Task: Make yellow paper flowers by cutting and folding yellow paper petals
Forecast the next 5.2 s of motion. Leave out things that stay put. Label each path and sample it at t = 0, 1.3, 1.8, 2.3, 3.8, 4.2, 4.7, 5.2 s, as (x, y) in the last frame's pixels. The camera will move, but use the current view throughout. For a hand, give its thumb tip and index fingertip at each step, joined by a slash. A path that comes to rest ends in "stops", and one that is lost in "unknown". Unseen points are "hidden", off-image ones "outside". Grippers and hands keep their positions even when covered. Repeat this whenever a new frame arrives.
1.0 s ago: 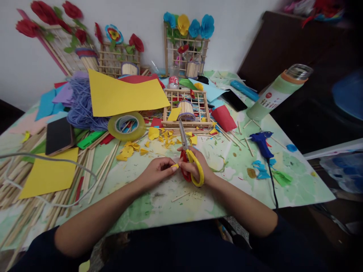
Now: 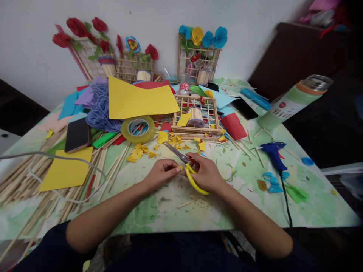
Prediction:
red and yellow handled scissors: (188, 163) (195, 161) (191, 164) (191, 166) (206, 173) stops
yellow paper flower cutout: (181, 168) (177, 165) (170, 159) (170, 160) (177, 166) stops
left hand: (181, 169)/(179, 171) (179, 164)/(177, 164) (172, 159)/(170, 156) (172, 160)/(170, 159) (178, 165)/(178, 165) (179, 168)/(180, 163) (182, 172)/(182, 170) (180, 167)/(182, 162)
right hand: (185, 171)/(185, 157) (190, 168)/(192, 157) (190, 172)/(189, 158) (188, 174)/(188, 161) (181, 165)/(182, 172) (183, 164)/(185, 169) (184, 168)/(184, 171) (182, 164)/(184, 166)

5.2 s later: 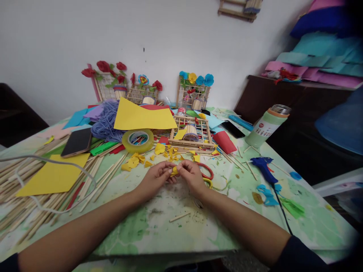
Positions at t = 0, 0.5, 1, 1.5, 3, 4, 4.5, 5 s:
red and yellow handled scissors: (202, 172) (202, 172) (202, 172) (202, 172) (202, 172) (202, 172) (202, 172) (185, 173)
yellow paper flower cutout: (174, 172) (173, 170) (172, 172) (173, 171) (177, 169) (174, 172) (169, 171) (167, 169)
left hand: (176, 170)/(177, 168) (177, 174)/(175, 170) (175, 173)/(173, 177) (171, 177)/(170, 180) (174, 173)/(171, 180) (172, 172)/(173, 169) (172, 169)/(170, 170) (172, 168)/(169, 167)
right hand: (177, 168)/(179, 171) (175, 167)/(176, 172) (173, 170)/(175, 172) (170, 175)/(174, 179) (178, 168)/(176, 164) (177, 173)/(178, 161) (183, 166)/(182, 161) (198, 177)/(193, 167)

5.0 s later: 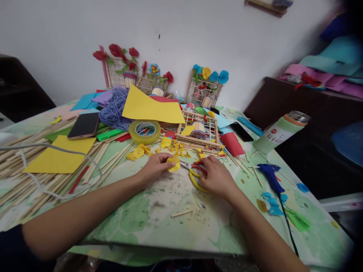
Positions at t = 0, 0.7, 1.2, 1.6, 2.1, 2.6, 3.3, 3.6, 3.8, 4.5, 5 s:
red and yellow handled scissors: (193, 171) (195, 159) (190, 167) (190, 169) (189, 169) (189, 170) (191, 169) (194, 166) (193, 169) stops
left hand: (178, 164)/(175, 163) (175, 155)/(171, 154) (176, 155)/(172, 156) (176, 157)/(173, 155) (176, 158)/(172, 156) (176, 157)/(173, 156) (176, 157)/(172, 155) (177, 158)/(172, 159) (175, 158)/(173, 159) stops
right hand: (204, 176)/(198, 165) (198, 169)/(203, 150) (188, 180)/(192, 159) (186, 182)/(189, 164) (185, 183)/(187, 165) (185, 183)/(187, 169) (187, 180)/(188, 169) (191, 179)/(192, 164) (190, 183)/(191, 164) (191, 184)/(189, 166) (191, 182)/(190, 169)

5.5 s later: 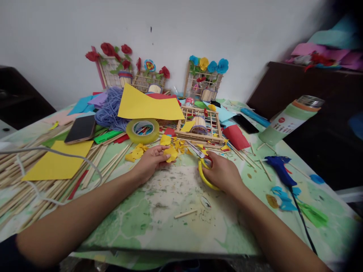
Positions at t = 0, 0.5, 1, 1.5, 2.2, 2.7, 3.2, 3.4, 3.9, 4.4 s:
red and yellow handled scissors: (202, 158) (205, 154) (211, 148) (205, 145) (214, 152) stops
yellow paper flower cutout: (171, 154) (173, 159) (179, 172) (179, 175) (169, 157) (170, 157) (176, 166) (176, 167) (175, 167) (167, 157)
yellow paper flower cutout: (166, 140) (166, 140) (166, 140) (166, 140) (169, 138) (171, 150) (175, 163) (175, 164) (175, 164) (167, 155)
yellow paper flower cutout: hidden hidden hidden hidden hidden hidden (152, 155) (152, 155) (145, 144) hidden
left hand: (172, 155)/(170, 149) (176, 161)/(175, 158) (177, 173)/(182, 171) (177, 174)/(183, 174) (170, 158)/(171, 154) (169, 151)/(169, 150) (174, 165)/(177, 158) (173, 168)/(178, 160) (172, 167)/(177, 159) (168, 153)/(169, 145)
right hand: (204, 166)/(206, 158) (207, 162)/(210, 150) (215, 157)/(218, 145) (199, 146)/(199, 135) (171, 136)/(172, 137) (176, 153)/(175, 156) (167, 144)/(167, 145) (150, 151)/(150, 144) (151, 142)/(153, 143) (182, 156)/(182, 160)

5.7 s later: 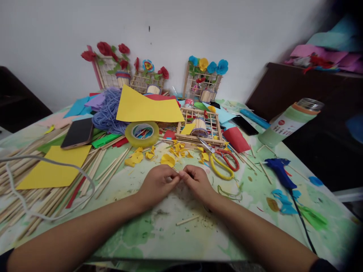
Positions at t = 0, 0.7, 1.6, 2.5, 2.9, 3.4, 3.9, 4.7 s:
yellow paper flower cutout: hidden (181, 169) (182, 176) (175, 163) (170, 157) (179, 148) (179, 150) (174, 159)
left hand: (180, 176)/(177, 183) (181, 173)/(178, 180) (183, 177)/(178, 182) (174, 165)/(174, 167) (171, 159)/(170, 159) (164, 150)/(160, 144) (169, 164)/(169, 158) (165, 158)/(174, 159)
right hand: (179, 171)/(185, 181) (185, 165)/(188, 174) (188, 167)/(189, 177) (183, 151)/(185, 156) (176, 157)/(177, 162) (185, 145)/(185, 150) (186, 147)/(186, 151) (178, 156)/(179, 159)

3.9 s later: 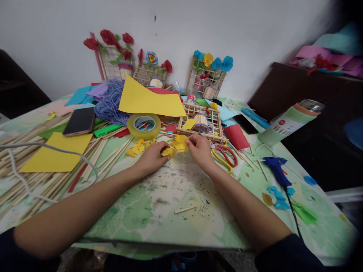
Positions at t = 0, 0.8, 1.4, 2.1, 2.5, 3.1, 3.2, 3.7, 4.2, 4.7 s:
yellow paper flower cutout: (180, 143) (175, 151) (175, 148) (171, 149) (172, 151) (180, 165) (181, 170) (181, 171) (170, 149) (167, 148)
yellow paper flower cutout: (138, 148) (138, 148) (138, 148) (138, 148) (138, 148) (138, 148) (138, 148) (135, 147) (159, 138) (165, 140)
left hand: (170, 157)/(170, 151) (167, 150)/(176, 151) (168, 148)/(173, 143) (175, 153)/(172, 148) (172, 146)/(171, 152) (178, 162)/(181, 161) (179, 166)/(183, 167) (177, 166)/(188, 161) (169, 148)/(171, 148) (168, 145)/(169, 143)
right hand: (187, 141)/(187, 144) (180, 149)/(180, 152) (178, 147)/(180, 147) (177, 150)/(177, 151) (177, 150)/(176, 151) (180, 139)/(178, 140) (173, 137)/(172, 138) (141, 143)/(139, 145) (162, 133)/(162, 135) (171, 144)/(172, 146)

